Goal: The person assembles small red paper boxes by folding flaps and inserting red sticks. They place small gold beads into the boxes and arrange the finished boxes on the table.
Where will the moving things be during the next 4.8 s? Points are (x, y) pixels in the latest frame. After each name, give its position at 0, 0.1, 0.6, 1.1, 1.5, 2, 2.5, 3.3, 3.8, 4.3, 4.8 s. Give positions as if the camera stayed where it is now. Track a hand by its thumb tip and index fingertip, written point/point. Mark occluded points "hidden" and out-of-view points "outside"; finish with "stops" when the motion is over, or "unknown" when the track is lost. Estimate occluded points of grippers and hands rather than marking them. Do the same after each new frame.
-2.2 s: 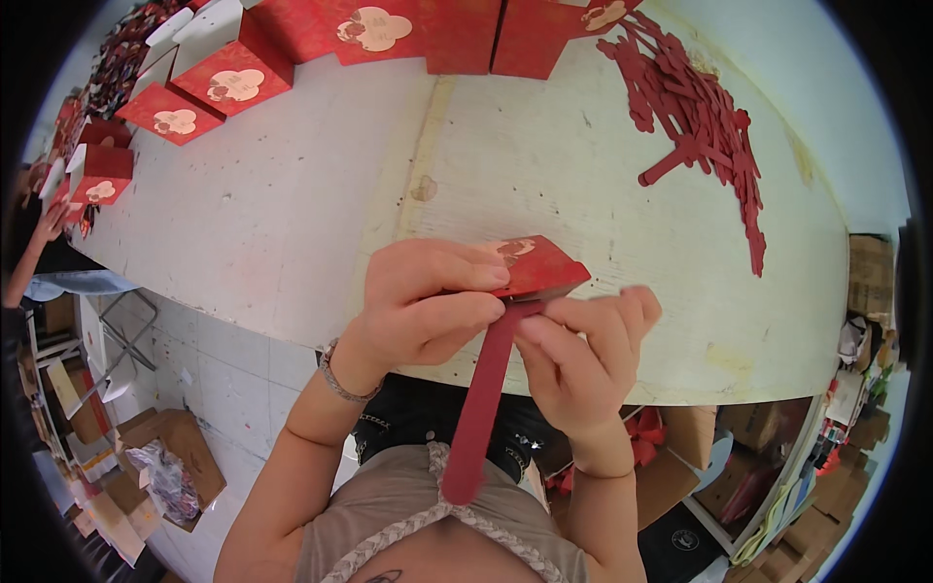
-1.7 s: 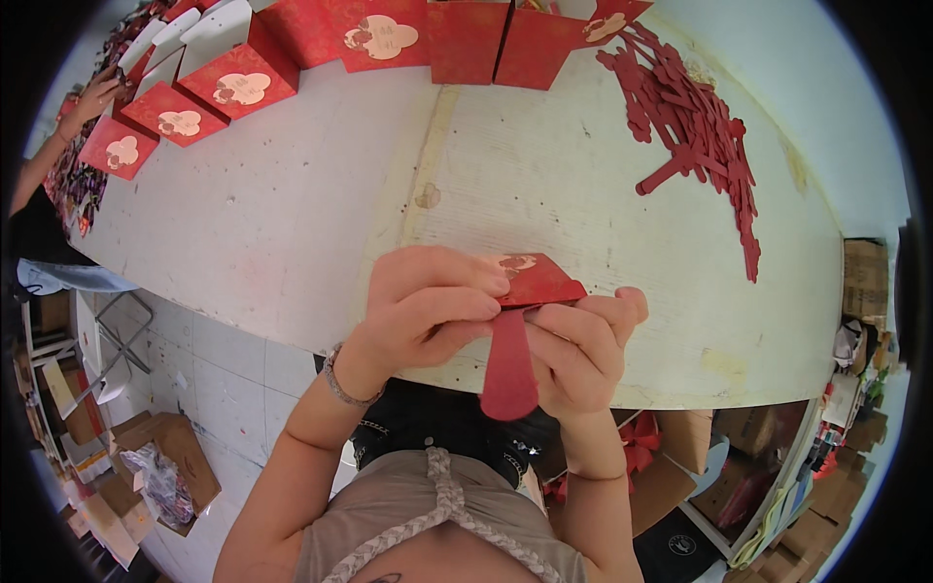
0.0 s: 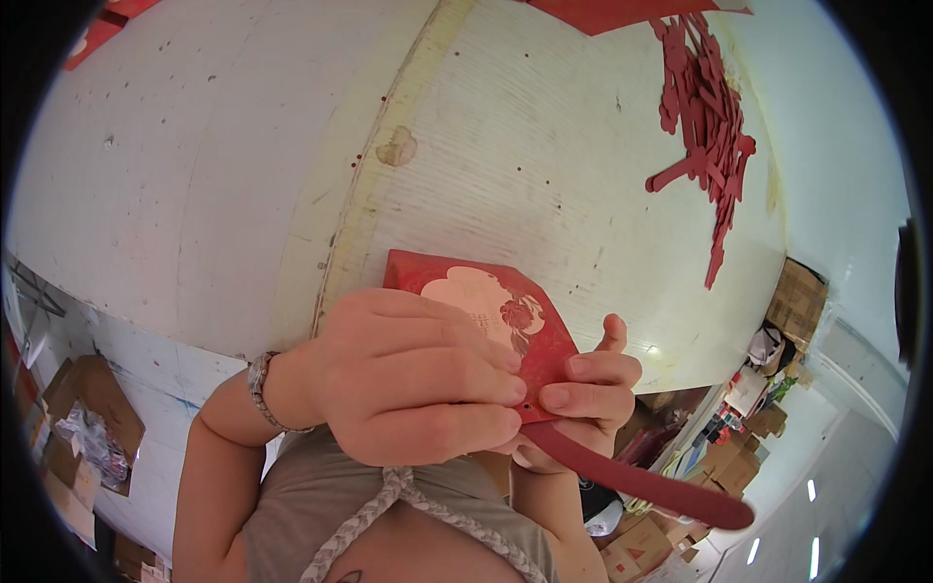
red paper gift box with floral label: (484, 329) (481, 328) (469, 343) (477, 353) (484, 356) (539, 393) (486, 376) (490, 416) (525, 378) (507, 371) (498, 395)
dark red handle strip: (636, 481) (632, 485) (561, 527) (607, 526) (600, 523) (518, 351) (442, 534) (580, 310) (589, 307) (598, 304) (510, 434)
left hand: (504, 438)/(502, 413) (505, 437)/(501, 417) (482, 447)/(477, 455) (491, 457)/(493, 459) (502, 465)/(503, 440) (485, 453)/(476, 409) (449, 427)/(471, 441) (486, 378)/(502, 388) (518, 342)/(529, 316) (527, 308)/(540, 291) (527, 358)/(543, 364)
right hand: (504, 401)/(530, 435) (506, 400)/(532, 437) (495, 430)/(517, 455) (506, 451)/(523, 466) (497, 443)/(509, 462) (575, 410)/(587, 411) (510, 413)/(527, 419) (510, 399)/(553, 402) (632, 458)/(646, 406) (549, 382)/(566, 376) (527, 364)/(538, 377)

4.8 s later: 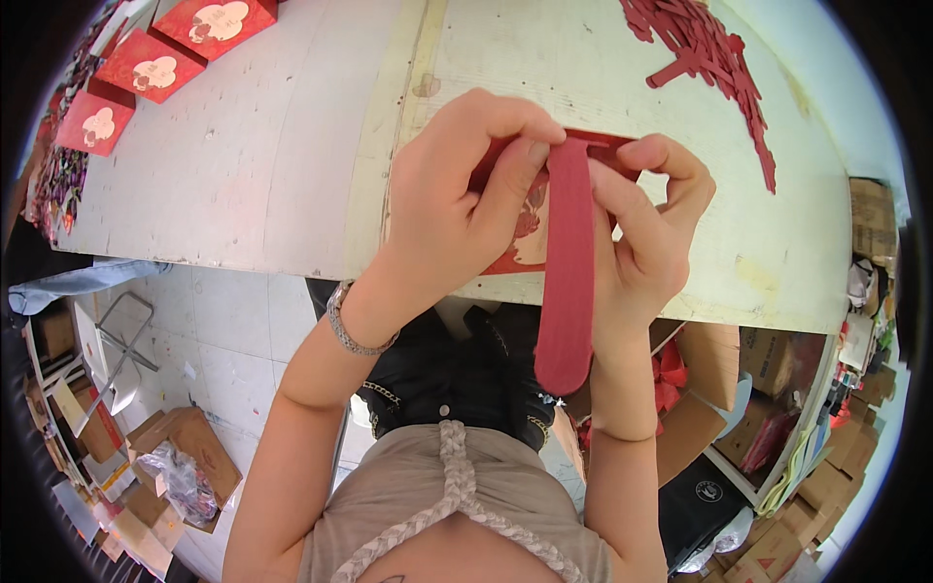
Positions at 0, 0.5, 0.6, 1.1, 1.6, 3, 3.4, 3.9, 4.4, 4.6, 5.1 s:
red paper gift box with floral label: (536, 207) (580, 187) (577, 189) (582, 189) (588, 195) (575, 202) (552, 205) (553, 206) (545, 208) (541, 219) (550, 233)
dark red handle strip: (569, 262) (550, 308) (557, 313) (511, 315) (503, 304) (575, 295) (558, 337) (576, 351) (566, 370) (579, 357) (607, 327)
small gold pin fastener: hidden hidden hidden hidden (553, 186) hidden hidden hidden hidden hidden (614, 298)
left hand: (536, 140)/(548, 135) (528, 204)/(549, 197) (528, 209)/(549, 205) (524, 177)/(521, 167) (536, 192)/(534, 182) (534, 227)/(554, 210) (537, 262)/(554, 249) (541, 267)/(555, 254) (535, 287)/(551, 249) (547, 296)/(564, 276) (578, 293)/(588, 272)
right hand: (564, 190)/(565, 173) (565, 243)/(565, 230) (570, 247)/(566, 238) (555, 227)/(569, 214) (561, 234)/(569, 217) (563, 256)/(568, 238) (564, 279)/(574, 277) (555, 282)/(575, 266) (570, 286)/(573, 282) (581, 297)/(584, 299) (597, 285)/(615, 311)

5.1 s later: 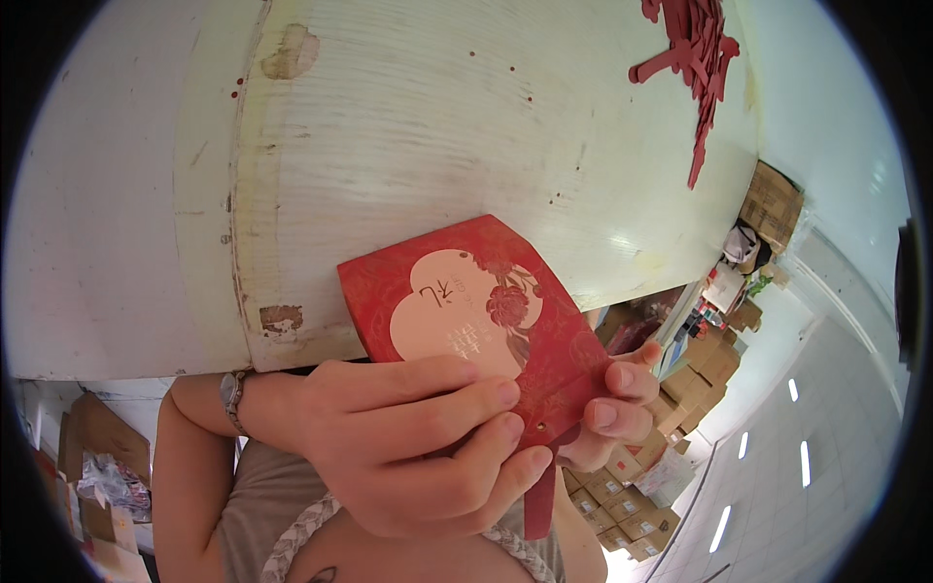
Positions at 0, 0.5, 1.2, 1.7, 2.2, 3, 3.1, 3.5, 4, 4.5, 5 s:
red paper gift box with floral label: (472, 324) (476, 325) (475, 324) (479, 330) (546, 342) (552, 386) (543, 389) (542, 374) (532, 390) (549, 378) (564, 364)
dark red handle strip: (541, 493) (542, 481) (542, 479) (541, 504) (465, 461) (537, 368) (514, 372) (468, 400) (467, 405) (472, 422) (480, 426)
small gold pin fastener: (541, 426) (542, 420) (543, 413) hidden hidden (573, 351) (580, 358) (575, 344) (580, 362) (581, 352) (573, 363)
left hand: (512, 444)/(532, 450) (511, 445)/(532, 451) (506, 438)/(532, 446) (475, 413)/(512, 427) (472, 378)/(522, 382) (546, 360)/(590, 367) (543, 362)/(581, 363) (543, 335)/(566, 347) (539, 356)/(573, 357) (554, 353)/(563, 358) (557, 353)/(576, 356)
right hand: (524, 404)/(540, 438) (518, 417)/(541, 441) (540, 416)/(554, 430) (510, 415)/(541, 424) (518, 366)/(533, 386) (556, 351)/(585, 359) (556, 355)/(590, 365) (549, 345)/(590, 354) (558, 361)/(597, 364) (554, 343)/(604, 360) (547, 348)/(599, 374)

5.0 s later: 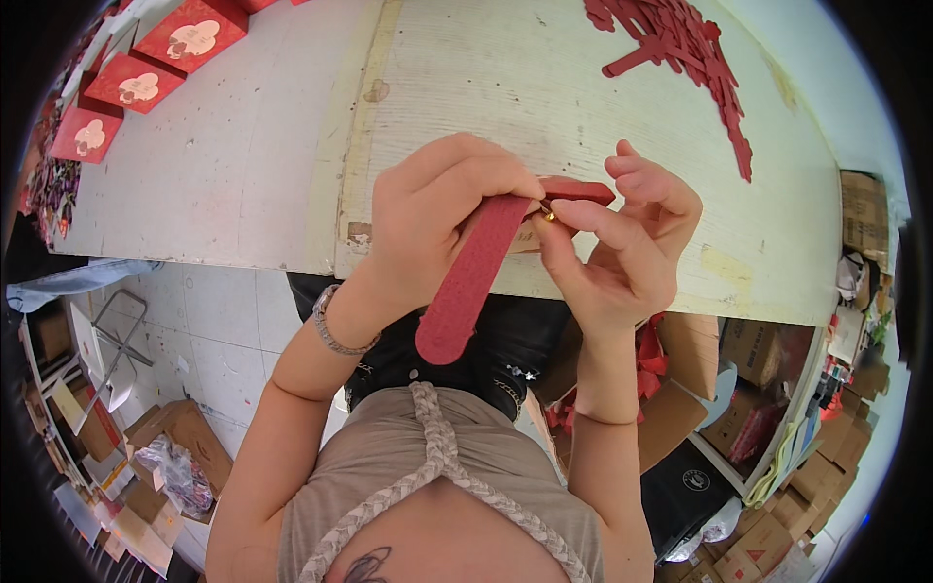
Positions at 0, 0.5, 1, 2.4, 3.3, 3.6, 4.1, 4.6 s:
red paper gift box with floral label: (534, 210) (532, 207) (538, 208) (536, 205) (537, 206) (531, 207) (516, 208) (504, 212)
dark red handle strip: (471, 277) (417, 260) (438, 294) (449, 282) (445, 297) (455, 307) (442, 330) (466, 344)
small gold pin fastener: (548, 216) (529, 232) (520, 234) (522, 225) hidden hidden hidden hidden
left hand: (531, 208)/(527, 185) (502, 196)/(508, 185) (513, 226)/(509, 205) (512, 233)/(513, 225) (512, 234)/(510, 225) (513, 247)/(508, 235) (500, 262)/(504, 255) (509, 280)/(499, 266)
right hand: (532, 218)/(560, 206) (533, 246)/(548, 232) (524, 250)/(532, 249) (524, 258)/(542, 248) (529, 260)/(551, 246) (540, 266)/(564, 249) (529, 278)/(549, 269) (532, 307)/(545, 324)

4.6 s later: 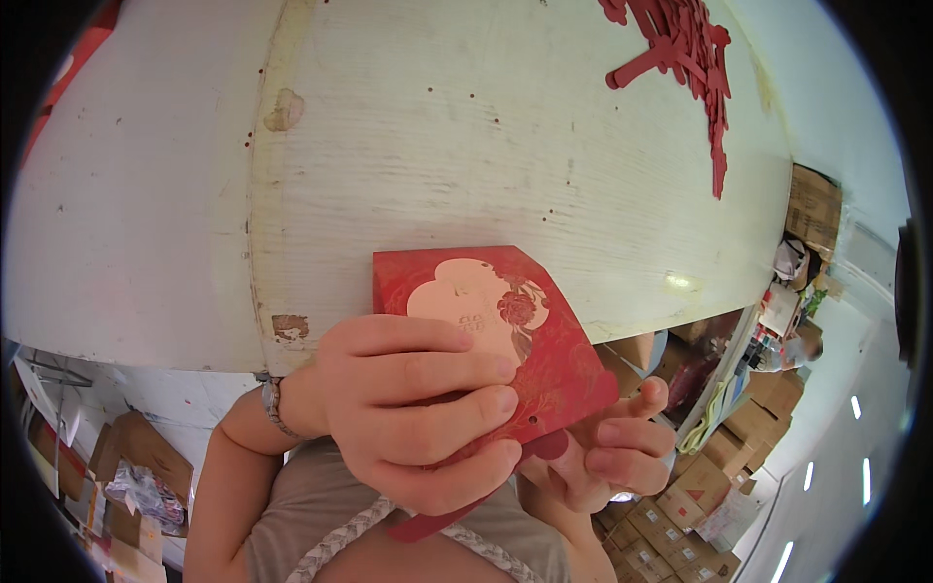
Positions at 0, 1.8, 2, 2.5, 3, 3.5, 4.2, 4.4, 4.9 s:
red paper gift box with floral label: (490, 335) (480, 358) (458, 375) (497, 329) (508, 301) (503, 290) (514, 294) (506, 287) (493, 291)
dark red handle strip: (464, 503) (568, 348) (531, 273) (449, 342) (427, 384) (437, 412) (473, 470) (462, 436) (460, 422)
left hand: (499, 422)/(501, 448) (529, 413)/(592, 419) (510, 390)/(613, 404) (461, 281)/(531, 216) (436, 343)/(458, 288) (460, 364)/(510, 326) (502, 420)/(493, 409) (434, 365)/(491, 367) (457, 369)/(483, 370)
right hand: (517, 430)/(532, 450) (506, 376)/(539, 382) (505, 377)/(540, 384) (502, 404)/(521, 397) (505, 404)/(530, 386) (503, 402)/(527, 375) (499, 388)/(523, 369) (499, 388)/(528, 375) (487, 364)/(516, 370)

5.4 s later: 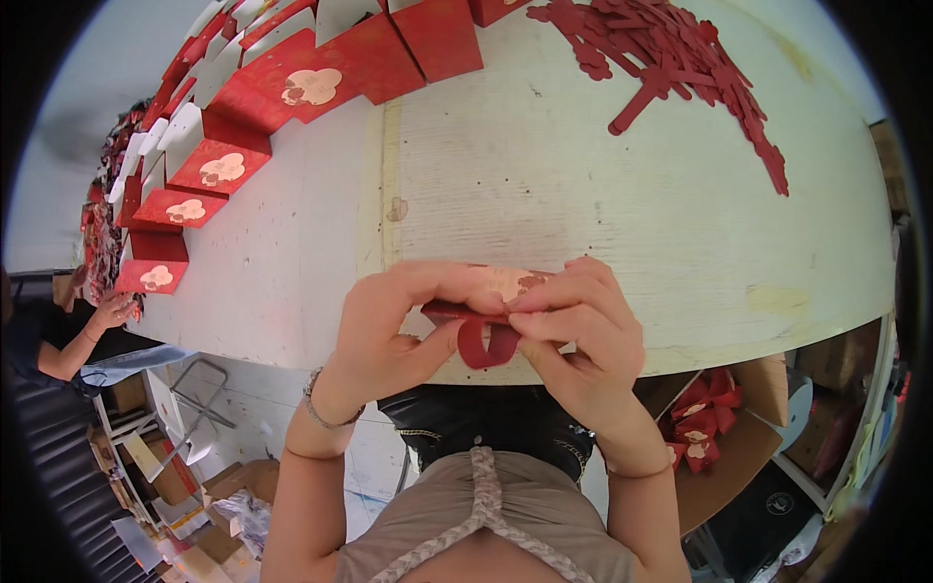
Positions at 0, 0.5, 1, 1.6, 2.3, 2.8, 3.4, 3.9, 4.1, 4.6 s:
red paper gift box with floral label: (496, 294) (502, 321) (523, 341) hidden hidden hidden hidden hidden hidden hidden
dark red handle strip: (487, 345) (500, 299) (535, 320) hidden hidden hidden hidden hidden hidden hidden
clear bag of gold pins: hidden outside outside outside outside (589, 128) (585, 150) (568, 137) (578, 127) (573, 144)
left hand: (476, 320)/(487, 286) (481, 320)/(475, 246) (503, 325)/(499, 283) (435, 27)/(419, 2) (527, 199)/(537, 180) (587, 159)/(555, 81) (587, 185)/(567, 117) (574, 158)/(548, 121) (571, 155)/(533, 109) (549, 152)/(554, 141)
right hand: (510, 331)/(527, 325) (502, 339)/(505, 295) (542, 329)/(534, 314) (769, 352)/(776, 336) outside (621, 174)/(609, 161) (611, 166)/(614, 123) (594, 178)/(588, 163) (604, 170)/(603, 159) (631, 144)/(626, 144)

